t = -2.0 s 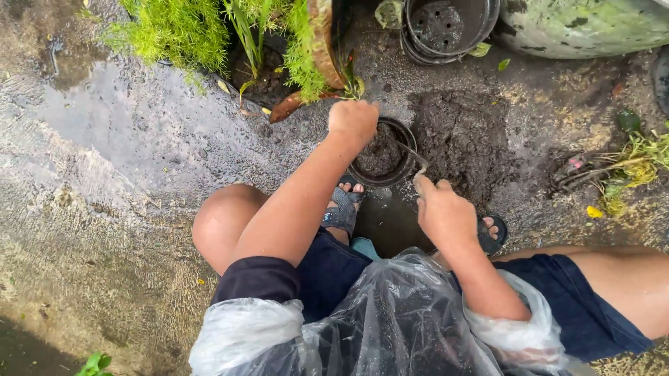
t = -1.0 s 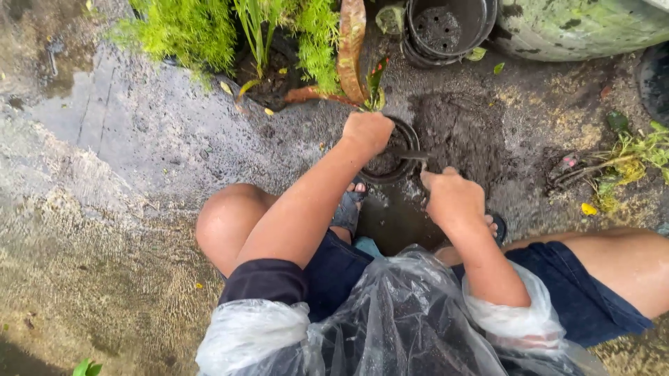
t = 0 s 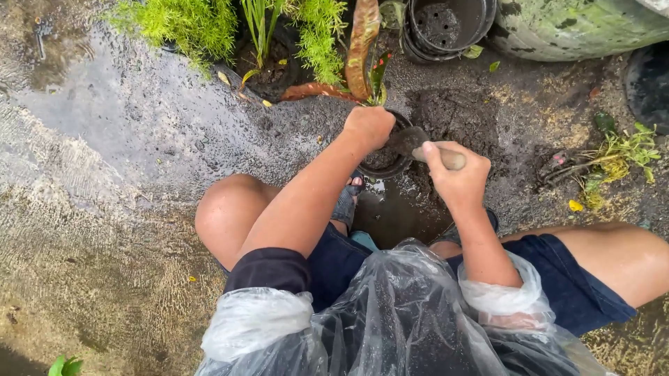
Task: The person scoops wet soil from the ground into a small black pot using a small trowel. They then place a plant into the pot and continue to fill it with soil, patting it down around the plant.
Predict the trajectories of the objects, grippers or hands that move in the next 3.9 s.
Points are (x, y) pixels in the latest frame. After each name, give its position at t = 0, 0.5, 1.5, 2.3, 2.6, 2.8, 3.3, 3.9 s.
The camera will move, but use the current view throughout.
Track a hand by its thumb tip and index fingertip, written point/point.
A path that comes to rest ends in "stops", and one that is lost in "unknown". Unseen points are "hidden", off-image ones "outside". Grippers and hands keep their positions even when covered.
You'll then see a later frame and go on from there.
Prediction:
small trowel with wooden handle: (422, 151) (417, 156) (390, 187) (428, 167) (429, 168) (425, 170) (423, 167) (425, 163)
plant with long reddish-brown leaves: (364, 87) (365, 82) (371, 89) (369, 87) (376, 90) stops
right hand: (425, 146)/(427, 145) (425, 154)/(427, 153) (386, 199)/(388, 190) (436, 188)/(432, 172) (435, 182)/(432, 168) (430, 189)/(428, 176) (428, 182)/(426, 171) (429, 172)/(432, 159)

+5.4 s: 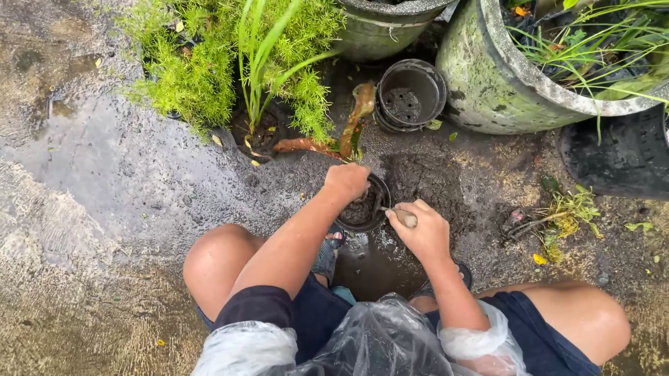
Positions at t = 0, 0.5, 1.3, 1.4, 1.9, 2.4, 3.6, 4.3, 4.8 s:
small trowel with wooden handle: (390, 211) (392, 202) (390, 213) (387, 215) (391, 215) (391, 208) (391, 203) (383, 199) (391, 198)
left hand: (365, 184)/(360, 178) (360, 178)/(353, 177) (354, 176)/(353, 178) (356, 176)/(356, 175) (357, 175)/(355, 179) (357, 171)/(358, 176) (359, 174)/(361, 174) (358, 175)/(359, 175) (352, 177)/(355, 175)
right hand: (389, 214)/(396, 209) (393, 212)/(401, 208) (389, 218)/(397, 213) (390, 218)/(398, 213) (392, 213)/(399, 208) (393, 209)/(399, 204) (394, 207)/(403, 200) (382, 204)/(391, 197) (393, 201)/(402, 196)

